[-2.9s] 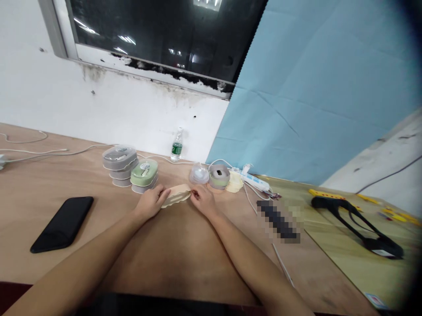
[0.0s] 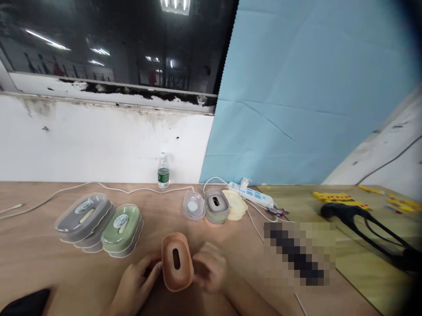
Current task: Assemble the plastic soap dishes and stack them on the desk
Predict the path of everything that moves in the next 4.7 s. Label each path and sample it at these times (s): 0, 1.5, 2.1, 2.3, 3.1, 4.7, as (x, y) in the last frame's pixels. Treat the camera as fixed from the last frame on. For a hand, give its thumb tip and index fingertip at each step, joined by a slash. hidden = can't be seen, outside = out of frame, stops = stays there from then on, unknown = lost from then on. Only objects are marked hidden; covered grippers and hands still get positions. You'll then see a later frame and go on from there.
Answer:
pink soap dish shell: (177, 262) (213, 195) (215, 198) stops
green soap dish shell: (122, 229) (122, 227) (125, 229) (132, 231) (174, 248) (162, 273)
clear soap dish lid: (121, 222) (121, 220) (125, 222) (132, 225) (164, 245) (158, 229)
left hand: (161, 263)/(167, 256) (131, 241)/(120, 228) (131, 241)/(120, 230) (135, 248)/(125, 235) (168, 262)/(157, 234) (156, 277)/(156, 241)
right hand: (193, 276)/(194, 260) (207, 216)/(203, 214) (180, 260)/(176, 258) (179, 261)/(175, 253) (181, 256)/(182, 259) (173, 258)/(167, 257)

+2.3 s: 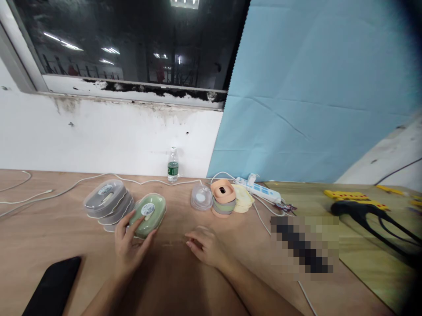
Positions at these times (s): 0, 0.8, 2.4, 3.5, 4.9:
green soap dish shell: (148, 216) (185, 233) (174, 252) (176, 245) (164, 233)
clear soap dish lid: (148, 210) (176, 229) (172, 214) (201, 195) (201, 195)
cream soap dish tray: hidden hidden (168, 247) (172, 244) (215, 245)
left hand: (151, 229)/(142, 218) (180, 244)/(169, 220) (170, 254)/(169, 225) (182, 262)/(180, 231) (159, 241)/(159, 221)
right hand: (190, 244)/(185, 237) (192, 239)/(192, 242) (184, 239)/(179, 238) (187, 240)/(182, 236) (223, 267)/(216, 265)

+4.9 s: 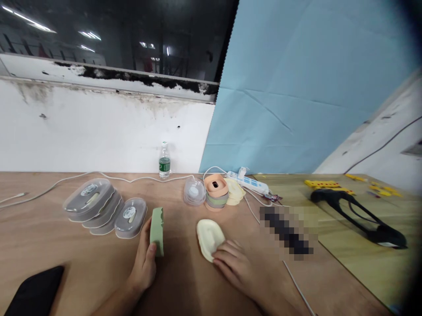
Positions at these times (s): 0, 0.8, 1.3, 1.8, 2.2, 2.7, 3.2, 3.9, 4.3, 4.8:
green soap dish shell: (157, 232) (160, 228) (163, 233) (164, 209) (213, 178) stops
cream soap dish tray: (210, 240) (234, 185) (236, 187) stops
grey soap dish shell: (131, 219) (131, 219) (131, 219) (131, 219) (131, 219) (131, 219) (133, 217) (170, 235) (168, 240) (170, 235)
clear soap dish lid: (130, 212) (130, 212) (130, 212) (130, 212) (130, 212) (130, 212) (132, 211) (169, 228) (164, 221) (173, 189)
right hand: (218, 260)/(211, 258) (238, 191)/(231, 188) (210, 222)/(206, 215) (176, 230)/(172, 230) (221, 185)/(213, 184) (208, 190)/(205, 188) (181, 246)/(177, 245) (179, 255)/(174, 226) (176, 243)/(181, 218) (181, 206)/(178, 207)

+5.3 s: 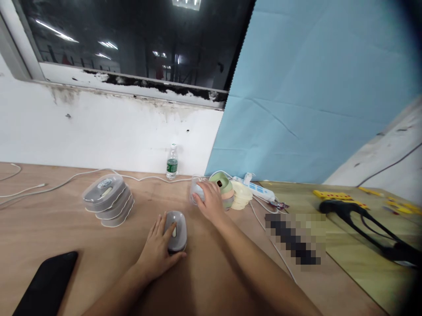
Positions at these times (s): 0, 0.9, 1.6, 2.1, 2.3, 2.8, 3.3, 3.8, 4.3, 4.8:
grey soap dish shell: (175, 232) (174, 226) (174, 230) (165, 221) (167, 221) (166, 220) (168, 220) (173, 226) (178, 232) (177, 234)
cream soap dish tray: (174, 230) (174, 224) (179, 234) (191, 235) (214, 237) (240, 225) (249, 222) (246, 225) (242, 222) (238, 223)
left hand: (180, 252)/(177, 224) (177, 244)/(175, 224) (164, 240)/(175, 228) (155, 228)/(166, 222) (161, 234)/(168, 220) (162, 234)/(166, 219) (164, 235)/(169, 220) (167, 238)/(174, 225) (170, 243)/(179, 232) (170, 245)/(178, 232)
right hand: (195, 194)/(196, 184) (190, 210)/(190, 199) (190, 220)/(192, 217) (208, 227)/(207, 223) (228, 229)/(225, 224) (259, 227)/(254, 219) (266, 230)/(265, 223) (249, 221)/(247, 216) (246, 231)/(239, 228) (242, 232)/(236, 229)

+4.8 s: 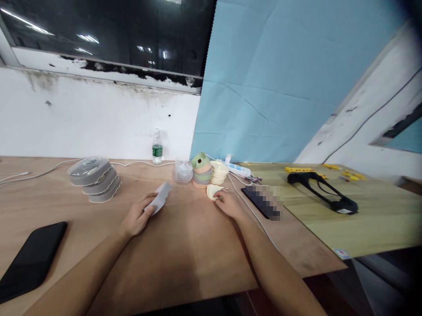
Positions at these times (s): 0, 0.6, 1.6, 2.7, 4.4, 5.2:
grey soap dish shell: (159, 198) (160, 198) (180, 205) (198, 197) (202, 199) (202, 198)
left hand: (153, 206)/(161, 199) (153, 206)/(161, 199) (151, 194)/(168, 198) (109, 183)/(97, 174) (108, 183)/(72, 171) unknown
right hand: (219, 199)/(215, 198) (224, 198)/(217, 194) (197, 203)/(192, 193) (205, 196)/(213, 206) (207, 196)/(216, 207) (208, 193)/(212, 201)

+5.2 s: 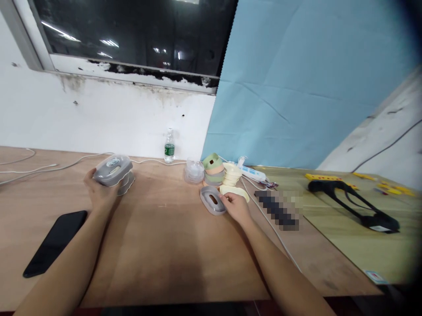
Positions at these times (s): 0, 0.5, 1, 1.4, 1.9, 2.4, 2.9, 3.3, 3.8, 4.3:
grey soap dish with cream tray: (112, 168) (112, 169) (149, 182) (155, 186) (187, 208) (189, 213) (192, 214) stops
clear soap dish lid: (112, 163) (112, 164) (149, 178) (155, 181) (189, 203) (190, 207) (192, 209) (174, 188) (177, 155) (195, 166)
grey soap dish with clear lid: hidden hidden (151, 193) (157, 199) (157, 188) stops
right hand: (220, 195)/(224, 204) (219, 196)/(222, 204) (219, 196)/(221, 202) (219, 196)/(220, 201) (203, 220)/(197, 193) (198, 226)/(199, 194) (200, 230)/(202, 194) (198, 227)/(199, 196) (198, 230)/(197, 202) (197, 230)/(196, 203)

